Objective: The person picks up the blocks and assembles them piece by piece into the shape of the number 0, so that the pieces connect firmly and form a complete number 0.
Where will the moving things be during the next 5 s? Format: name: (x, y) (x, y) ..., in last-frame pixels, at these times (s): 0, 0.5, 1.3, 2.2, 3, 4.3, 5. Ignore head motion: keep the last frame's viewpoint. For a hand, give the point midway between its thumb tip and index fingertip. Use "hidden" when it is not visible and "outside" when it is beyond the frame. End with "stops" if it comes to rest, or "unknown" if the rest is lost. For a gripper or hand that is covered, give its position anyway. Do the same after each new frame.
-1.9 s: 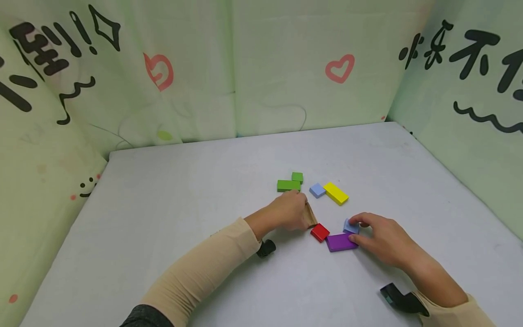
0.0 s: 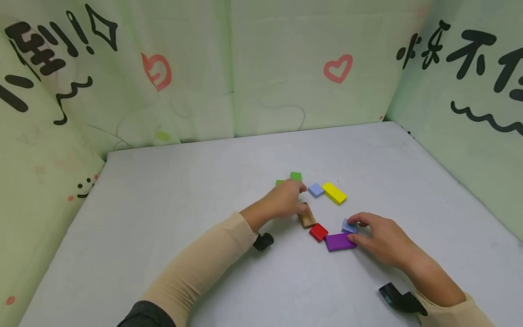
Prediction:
light blue square block: (315, 190) (315, 190) (315, 190) (317, 190) (317, 191) (305, 193) (302, 193)
left hand: (313, 198) (315, 196) (316, 191) (322, 189) (322, 188) (310, 190) (308, 190)

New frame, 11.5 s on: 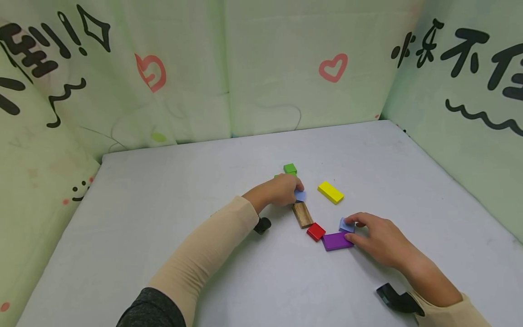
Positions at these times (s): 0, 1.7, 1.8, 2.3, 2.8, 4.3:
left hand: (305, 193) (312, 198) (312, 199) (317, 210) (321, 216) (321, 220)

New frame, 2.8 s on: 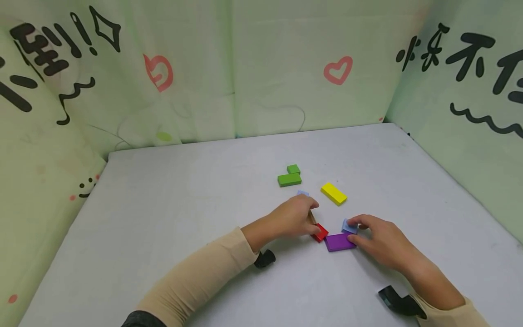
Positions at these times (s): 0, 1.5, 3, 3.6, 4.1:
right hand: (352, 230) (351, 230) (347, 202) (342, 194) (341, 193)

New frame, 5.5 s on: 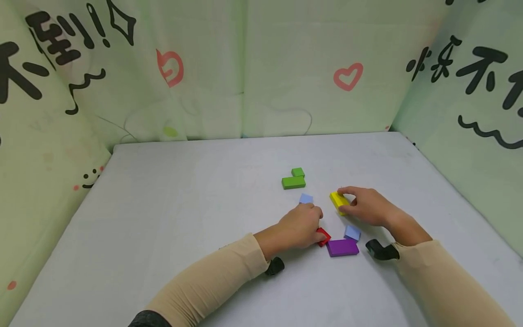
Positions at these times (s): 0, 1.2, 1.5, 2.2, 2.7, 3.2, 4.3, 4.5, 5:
yellow rectangular block: (340, 203) (342, 211) stops
right hand: (343, 200) (345, 209) stops

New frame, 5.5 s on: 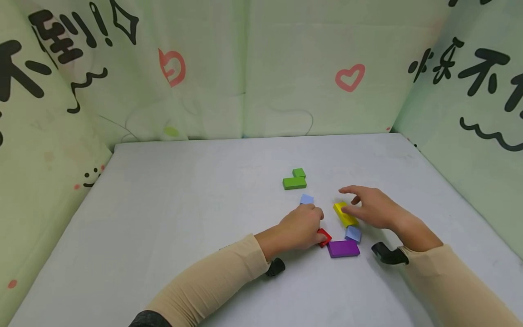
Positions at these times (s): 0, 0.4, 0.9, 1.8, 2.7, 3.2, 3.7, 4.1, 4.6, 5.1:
small green square block: (299, 173) (299, 173) (299, 173) (298, 173) (303, 173) (307, 174) (313, 176) (317, 177) stops
right hand: (344, 200) (333, 184) (317, 174) (307, 169) (311, 171) (313, 173) (318, 173) (319, 175) stops

